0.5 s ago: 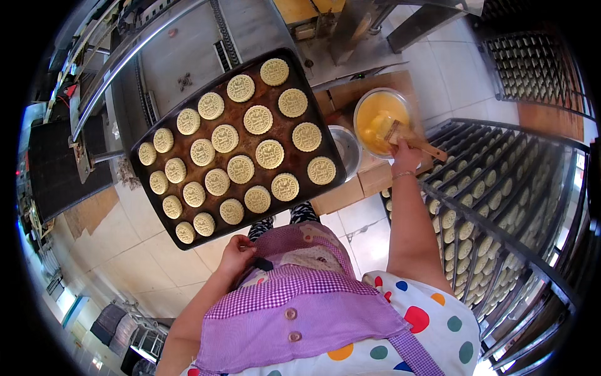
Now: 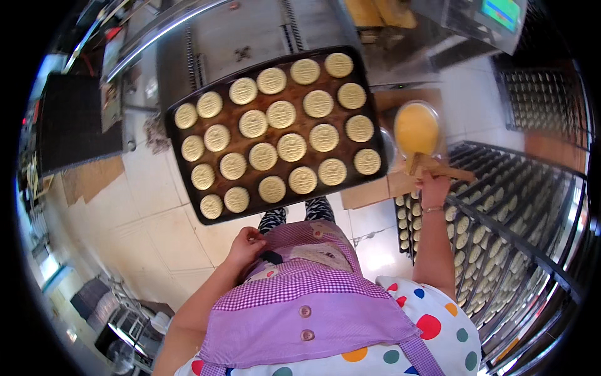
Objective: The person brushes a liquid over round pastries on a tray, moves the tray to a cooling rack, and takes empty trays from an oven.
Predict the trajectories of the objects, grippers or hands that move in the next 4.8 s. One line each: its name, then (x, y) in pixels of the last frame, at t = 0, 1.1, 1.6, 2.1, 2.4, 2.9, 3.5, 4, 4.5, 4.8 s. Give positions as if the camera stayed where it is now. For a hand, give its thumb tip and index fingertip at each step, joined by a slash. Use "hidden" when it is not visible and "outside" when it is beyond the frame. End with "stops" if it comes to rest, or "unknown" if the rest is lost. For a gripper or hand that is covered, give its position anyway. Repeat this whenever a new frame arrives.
wooden pastry brush: (436, 168) (295, 139) (242, 208) (407, 156) (214, 205) (173, 116) (222, 78) (330, 78) (367, 116) (366, 52)
left hand: (264, 242)/(258, 233) (226, 256)/(219, 248) (231, 251)/(225, 242) (228, 253)/(222, 245) (227, 258)/(221, 251) (226, 265)/(221, 260) (228, 252)/(221, 246) (243, 242)/(235, 235) (266, 236)/(257, 228) (269, 236)/(259, 227)
right hand: (421, 168)/(427, 158) (284, 142)/(295, 140) (233, 217)/(235, 202) (395, 160)/(402, 151) (210, 218)/(209, 206) (175, 125)/(175, 116) (220, 88)/(231, 85) (326, 87)/(336, 91) (364, 120)/(360, 116) (360, 59)/(361, 53)

